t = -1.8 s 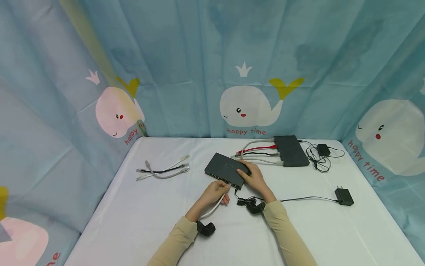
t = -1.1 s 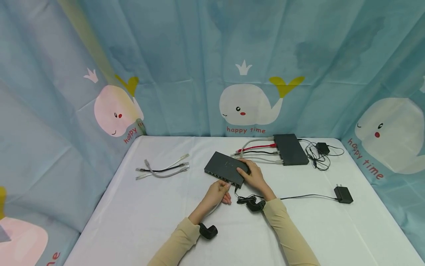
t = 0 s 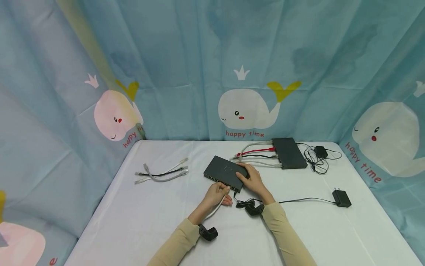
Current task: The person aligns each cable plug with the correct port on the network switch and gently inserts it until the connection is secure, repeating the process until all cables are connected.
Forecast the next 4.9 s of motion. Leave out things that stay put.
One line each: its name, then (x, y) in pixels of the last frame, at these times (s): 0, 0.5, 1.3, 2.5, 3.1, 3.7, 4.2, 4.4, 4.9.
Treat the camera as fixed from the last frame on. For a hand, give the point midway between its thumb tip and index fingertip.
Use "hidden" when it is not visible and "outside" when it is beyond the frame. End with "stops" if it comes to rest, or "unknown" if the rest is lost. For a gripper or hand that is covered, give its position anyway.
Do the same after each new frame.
gray ethernet cable: (161, 181) (161, 181) (161, 181) (160, 180) (159, 184) (160, 185) (163, 190) (165, 193) (173, 199)
left hand: (226, 190) (226, 191) (211, 183) (178, 174) (179, 176) (180, 175) (184, 175) (187, 178) (200, 184)

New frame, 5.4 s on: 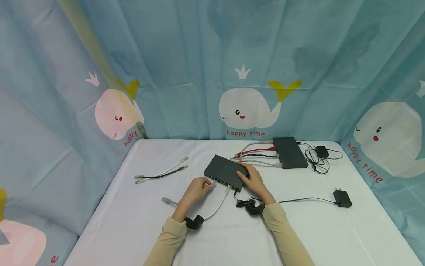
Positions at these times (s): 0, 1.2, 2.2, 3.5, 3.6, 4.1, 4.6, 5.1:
gray ethernet cable: (177, 205) (184, 207) (186, 207) (204, 208) stops
left hand: (208, 187) (217, 189) stops

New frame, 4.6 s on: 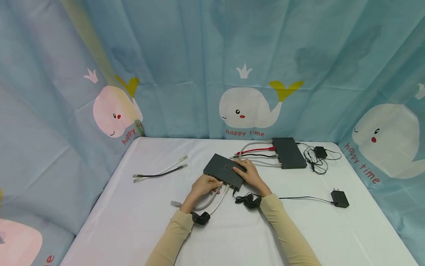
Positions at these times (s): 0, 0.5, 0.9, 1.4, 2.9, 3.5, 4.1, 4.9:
black ethernet cable: (160, 175) (160, 175) (160, 175) (160, 175) (157, 176) (158, 179) (162, 186) (163, 188)
left hand: (218, 186) (217, 186) (217, 185) (208, 181) (175, 168) (178, 173) (183, 173) (188, 173)

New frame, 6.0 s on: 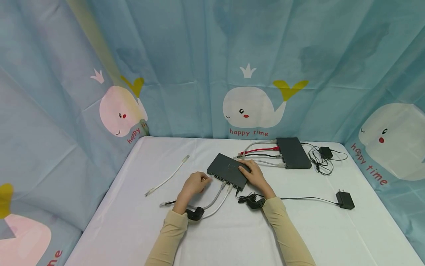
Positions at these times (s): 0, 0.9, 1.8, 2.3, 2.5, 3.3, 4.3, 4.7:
black ethernet cable: (175, 201) (197, 203) (200, 205) (198, 203) (200, 204) stops
left hand: (206, 181) (213, 184) stops

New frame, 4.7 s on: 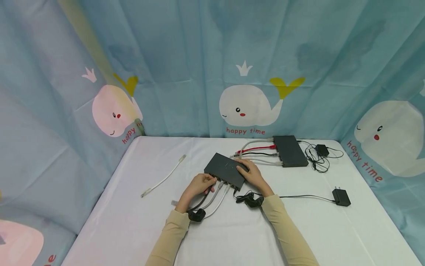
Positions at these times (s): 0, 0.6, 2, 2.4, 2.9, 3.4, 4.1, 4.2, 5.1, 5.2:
thin white ethernet cable: (165, 178) (165, 178) (153, 188) (151, 190) (149, 191) (147, 194) (191, 167) (192, 168) (202, 176) (203, 177)
left hand: (212, 182) (202, 179) (175, 161) (176, 159) (177, 160) (176, 161) (185, 169) (186, 171) (196, 179) (197, 179)

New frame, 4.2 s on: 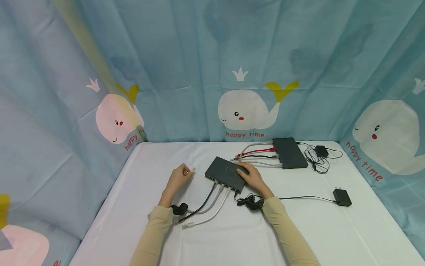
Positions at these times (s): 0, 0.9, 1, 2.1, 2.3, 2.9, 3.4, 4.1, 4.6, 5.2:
thin white ethernet cable: (192, 171) (202, 179) (203, 180) (195, 201) stops
left hand: (186, 174) (196, 182) (197, 182) (203, 184) (204, 184) (203, 181) stops

